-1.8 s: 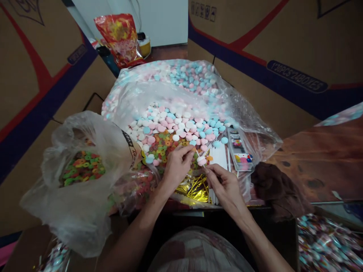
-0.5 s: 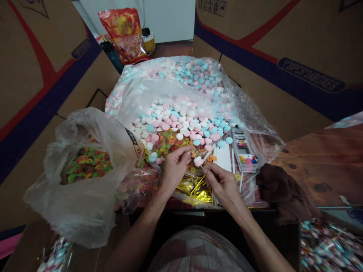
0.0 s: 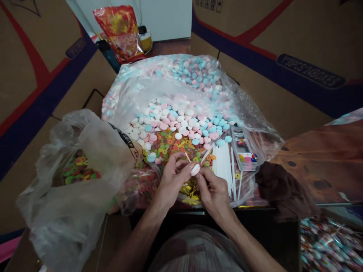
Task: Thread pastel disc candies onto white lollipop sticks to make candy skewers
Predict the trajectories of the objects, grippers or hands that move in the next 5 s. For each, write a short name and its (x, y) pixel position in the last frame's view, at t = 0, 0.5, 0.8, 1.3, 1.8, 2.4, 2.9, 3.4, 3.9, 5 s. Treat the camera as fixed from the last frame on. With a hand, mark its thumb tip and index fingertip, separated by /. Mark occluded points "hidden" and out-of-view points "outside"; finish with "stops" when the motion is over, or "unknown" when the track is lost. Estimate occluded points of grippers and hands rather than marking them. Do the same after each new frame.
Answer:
candy skewer on white stick: (195, 170) (215, 160) (212, 159) (210, 158) (208, 158) (207, 160) (200, 161) (199, 162) (201, 161) (208, 156)
blue and white disc candy: hidden hidden hidden hidden hidden hidden (186, 142) (189, 145) (195, 147) (205, 149)
left hand: (194, 162)/(186, 155) (198, 155)/(205, 152) (199, 151)/(202, 154) (194, 143)/(197, 142) (195, 139)/(195, 139) (184, 143)/(190, 139) (189, 145)/(188, 138) (192, 146)/(192, 139) (194, 150)/(197, 142) (190, 143)/(196, 135)
right hand: (197, 174)/(194, 180) (217, 167)/(213, 166) (214, 168)/(210, 164) (212, 169)/(208, 164) (211, 168)/(207, 165) (211, 169)/(205, 166) (205, 171)/(199, 167) (205, 171)/(199, 170) (205, 167)/(206, 176) (211, 161)/(210, 170)

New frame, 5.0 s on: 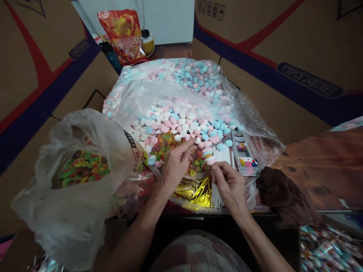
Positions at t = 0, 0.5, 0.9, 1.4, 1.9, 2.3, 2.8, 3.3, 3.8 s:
candy skewer on white stick: (210, 160) (209, 164) (203, 165) (202, 165) (203, 165) (201, 165) (201, 166) (211, 159) (211, 162)
blue and white disc candy: (208, 153) (206, 156) (199, 158) (196, 157) (197, 156) (194, 158) (199, 159) (209, 153) (207, 153)
orange ring candy: hidden hidden (192, 145) (192, 147) (192, 147) (188, 146) (196, 154) (208, 148) (206, 149)
left hand: (192, 147)/(198, 139) (190, 151)/(196, 152) (192, 146)/(193, 144) (192, 147)/(195, 143) (192, 149)/(195, 144) (188, 145)/(192, 144) (198, 149)/(192, 146) (193, 138)/(199, 135) (188, 142)/(188, 138)
right hand: (213, 165)/(212, 174) (211, 171)/(207, 175) (208, 175)/(202, 173) (207, 175)/(202, 171) (209, 173)/(204, 174) (206, 174)/(202, 173) (204, 174)/(203, 182) (215, 166)/(214, 177) (214, 168)/(212, 178)

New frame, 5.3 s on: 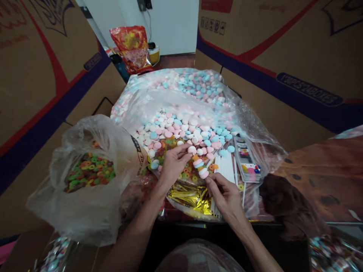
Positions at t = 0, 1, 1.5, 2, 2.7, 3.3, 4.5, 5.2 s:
candy skewer on white stick: (203, 172) (201, 168) (199, 170) (201, 168) (321, 167) stops
white lollipop stick: hidden hidden hidden hidden hidden hidden (207, 164) (200, 168)
blue and white disc candy: (199, 164) (198, 162) (198, 164) (200, 164) (322, 162) stops
pink and white disc candy: (192, 150) (193, 152) (197, 155) (199, 157) (322, 154) (324, 158) stops
left hand: (195, 153)/(193, 144) (193, 155)/(195, 148) (194, 155)/(199, 150) (197, 158)/(203, 154) (194, 151)/(198, 150) (197, 153)/(200, 148) (203, 158)/(201, 153) (194, 151)/(196, 146)
right hand: (207, 179)/(206, 186) (204, 173)/(207, 184) (203, 175)/(204, 186) (203, 173)/(202, 182) (320, 175)/(311, 175) (229, 174)/(227, 172) (213, 178)/(207, 174) (207, 181)/(201, 182)

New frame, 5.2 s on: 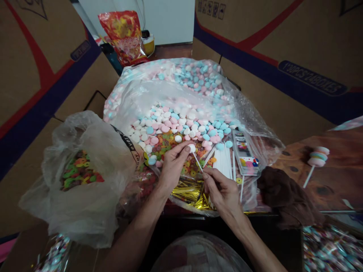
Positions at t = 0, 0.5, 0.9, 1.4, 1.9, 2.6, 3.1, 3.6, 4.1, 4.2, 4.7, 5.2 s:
white lollipop stick: (199, 163) (200, 164) (214, 162) (212, 165) (211, 166) (203, 167) (202, 169) (201, 170) (215, 165) (225, 164) (221, 167) (221, 166)
pink and white disc candy: (191, 148) (196, 153) (212, 157) (213, 163) (211, 165) (203, 168) (202, 169) (201, 169) (214, 164) (224, 162) (221, 166) (220, 165)
dark ring candy: hidden hidden hidden hidden hidden (195, 151) (192, 153) (196, 159) (212, 158) (222, 157) (219, 160) (219, 159)
left hand: (192, 146)/(194, 141) (194, 151)/(197, 147) (206, 158)/(211, 150) (197, 153)/(200, 152) (197, 153)/(202, 154) (199, 152)/(199, 149) (192, 152)/(193, 150) (198, 157)/(192, 149) (201, 152)/(203, 148) (201, 153)/(205, 152) (204, 156)/(207, 157) (191, 149)/(195, 147)
right hand: (205, 176)/(199, 177) (203, 171)/(199, 177) (215, 164)/(213, 172) (215, 171)/(212, 177) (213, 172)/(210, 177) (208, 176)/(204, 180) (206, 176)/(203, 180) (205, 176)/(203, 183) (216, 168)/(214, 174) (222, 167)/(221, 172) (221, 170)/(220, 176) (221, 170)/(220, 176)

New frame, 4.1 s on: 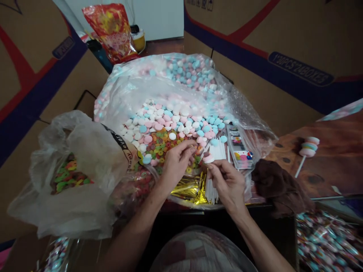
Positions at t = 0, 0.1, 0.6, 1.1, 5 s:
white lollipop stick: (209, 161) (219, 159) (216, 162) (216, 162) (199, 161)
pink and white disc candy: (209, 159) (219, 157) (215, 161) (215, 160) hidden
dark ring candy: (206, 154) (216, 153) (214, 156) (213, 155) hidden
left hand: (196, 149)/(198, 144) (196, 149)/(200, 149) (199, 152)/(202, 153) (186, 146)/(189, 143) unknown
right hand: (210, 164)/(209, 169) (217, 162)/(216, 167) (215, 165)/(216, 172) (215, 165)/(215, 171) (205, 172)/(201, 168)

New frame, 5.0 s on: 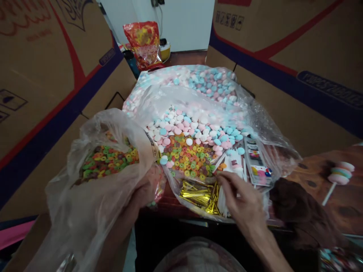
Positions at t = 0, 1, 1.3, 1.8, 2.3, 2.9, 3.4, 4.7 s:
white lollipop stick: (217, 168) (242, 171) (241, 174) (243, 181) (243, 181) (243, 181) (244, 172) (246, 171)
clear bag of red gummies: hidden (155, 186) (151, 188) (138, 185) (153, 183) (150, 186) stops
right hand: (222, 180)/(217, 176) (242, 174)/(242, 176) (240, 172)/(244, 168) (139, 204)/(121, 193) (138, 208)/(138, 217) (250, 175)/(250, 173) (246, 175)/(243, 176) (247, 178)/(242, 180)

